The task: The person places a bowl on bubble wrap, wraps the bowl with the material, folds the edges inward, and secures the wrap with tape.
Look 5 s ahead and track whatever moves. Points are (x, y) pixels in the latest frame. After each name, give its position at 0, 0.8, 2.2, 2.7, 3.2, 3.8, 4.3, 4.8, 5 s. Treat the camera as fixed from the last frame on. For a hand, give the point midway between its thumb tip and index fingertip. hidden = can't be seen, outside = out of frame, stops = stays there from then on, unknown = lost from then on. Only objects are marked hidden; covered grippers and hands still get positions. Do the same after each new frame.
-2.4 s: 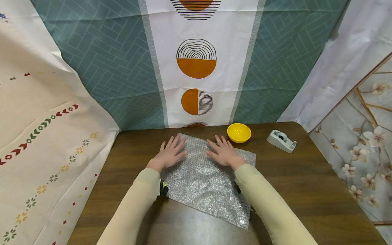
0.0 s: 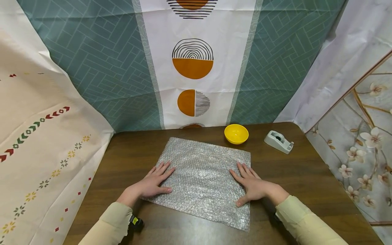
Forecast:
clear bubble wrap sheet: (201, 180) (197, 177) (193, 175) (193, 176) (193, 175) stops
left hand: (171, 179) (167, 183) (164, 185) (164, 185) (164, 183) (176, 172) (171, 171) stops
right hand: (231, 185) (222, 178) (219, 179) (220, 179) (220, 178) (216, 175) stops

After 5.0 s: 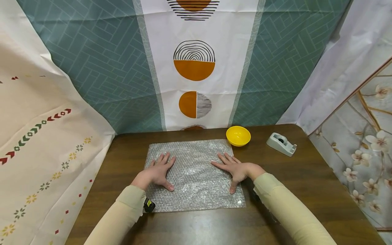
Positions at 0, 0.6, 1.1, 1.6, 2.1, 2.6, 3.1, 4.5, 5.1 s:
right hand: (218, 177) (220, 174) (223, 170) (236, 152) (245, 139) stops

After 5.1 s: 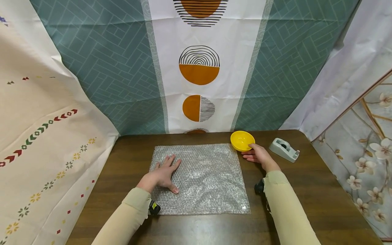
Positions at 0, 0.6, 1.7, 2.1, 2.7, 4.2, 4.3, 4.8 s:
yellow bowl: (243, 141) (243, 141) (224, 149) (216, 156) (213, 158) (204, 165) stops
right hand: (247, 145) (247, 146) (228, 155) (221, 161) (218, 163) (210, 168) stops

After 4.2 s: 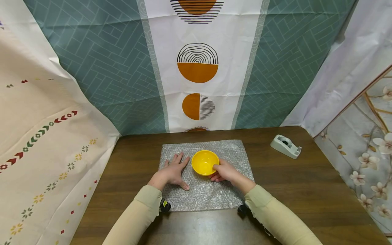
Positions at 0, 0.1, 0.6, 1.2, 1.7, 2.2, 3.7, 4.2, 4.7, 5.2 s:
right hand: (211, 167) (211, 167) (213, 166) (212, 167) (212, 167) (212, 167) (255, 176) (255, 190) (256, 196) (250, 186)

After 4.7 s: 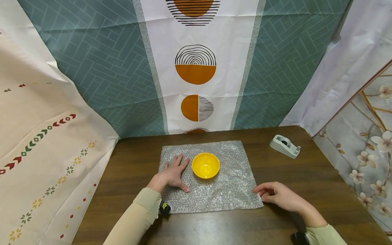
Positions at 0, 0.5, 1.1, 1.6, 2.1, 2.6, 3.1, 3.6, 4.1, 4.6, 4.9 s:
right hand: (256, 196) (250, 186) (249, 184) (242, 173) (231, 168) (226, 161) (215, 161) (212, 164) stops

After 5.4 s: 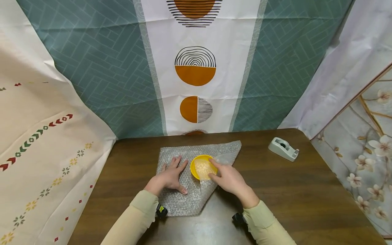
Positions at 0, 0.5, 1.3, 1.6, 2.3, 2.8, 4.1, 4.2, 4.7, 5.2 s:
left hand: (186, 176) (186, 176) (185, 176) (185, 176) (186, 176) (185, 176) (201, 177) (201, 178) (203, 179) (203, 179)
right hand: (207, 167) (206, 165) (206, 175) (205, 175) (204, 177) (203, 176) (204, 177) (204, 177) (204, 175) (208, 175)

